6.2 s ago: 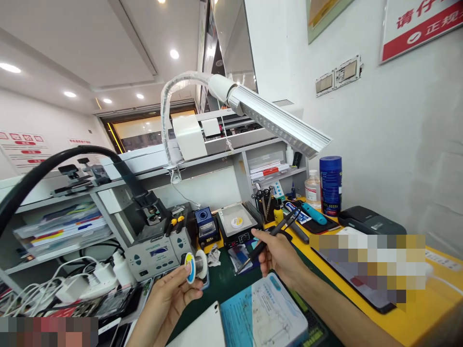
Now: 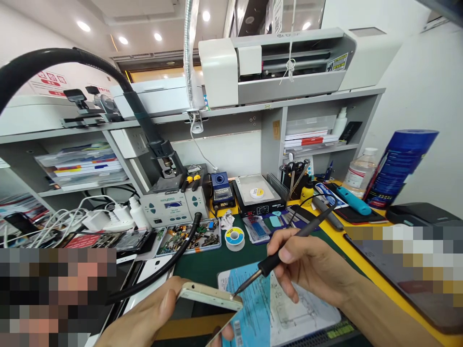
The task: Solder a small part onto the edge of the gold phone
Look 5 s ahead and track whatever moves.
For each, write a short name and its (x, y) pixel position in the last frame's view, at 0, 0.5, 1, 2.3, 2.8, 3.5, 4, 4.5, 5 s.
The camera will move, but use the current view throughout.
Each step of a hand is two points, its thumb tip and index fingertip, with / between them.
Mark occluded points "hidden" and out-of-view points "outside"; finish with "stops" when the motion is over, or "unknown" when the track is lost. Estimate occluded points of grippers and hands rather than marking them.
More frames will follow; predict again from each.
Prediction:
black soldering iron: (284, 254) (283, 253) (286, 240) (280, 239) (275, 246) (278, 245) stops
gold-edged white phone: hidden hidden (206, 301) (213, 294) (214, 298) stops
right hand: (280, 258)/(272, 253) (280, 258)/(273, 253) (281, 230)/(277, 238) (264, 230)/(272, 251) (262, 238)/(269, 252) (267, 239)/(275, 250) stops

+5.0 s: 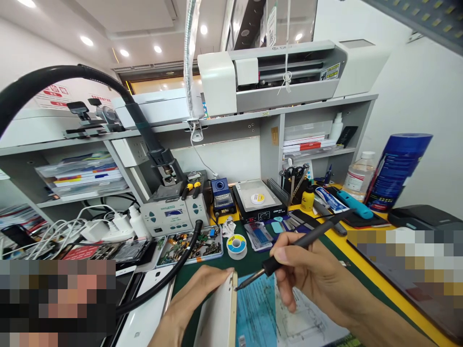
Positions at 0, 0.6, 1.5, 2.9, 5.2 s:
black soldering iron: (284, 255) (286, 255) (287, 252) (283, 232) (279, 247)
left hand: outside/(235, 276) outside/(235, 274) outside/(235, 275) (222, 307)/(219, 264) unknown
right hand: (272, 249)/(280, 262) (274, 249)/(283, 261) (274, 248)/(286, 261) (273, 228)/(270, 238) (269, 241)/(266, 257)

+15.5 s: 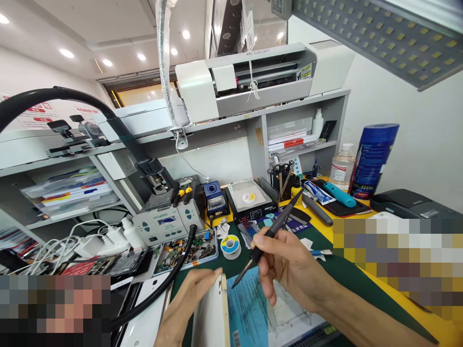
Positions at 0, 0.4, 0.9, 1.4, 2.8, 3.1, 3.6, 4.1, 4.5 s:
black soldering iron: (267, 239) (264, 243) (268, 238) (267, 239) (267, 244) (272, 239) (270, 245) (273, 271) (273, 281)
gold-edged white phone: (213, 315) (212, 316) (206, 314) (189, 316) (196, 324) (196, 320) (196, 313) (193, 311) (192, 310)
left hand: (216, 310)/(217, 276) (213, 307)/(215, 275) outside/(220, 277) (158, 315)/(210, 279) (171, 284)/(187, 268) unknown
right hand: (253, 236)/(259, 258) (250, 238)/(257, 263) (254, 234)/(263, 270) (254, 235)/(258, 259) (252, 246)/(249, 251) (259, 238)/(255, 244) (255, 249)/(248, 249) (253, 269)/(249, 267) (253, 279)/(250, 269)

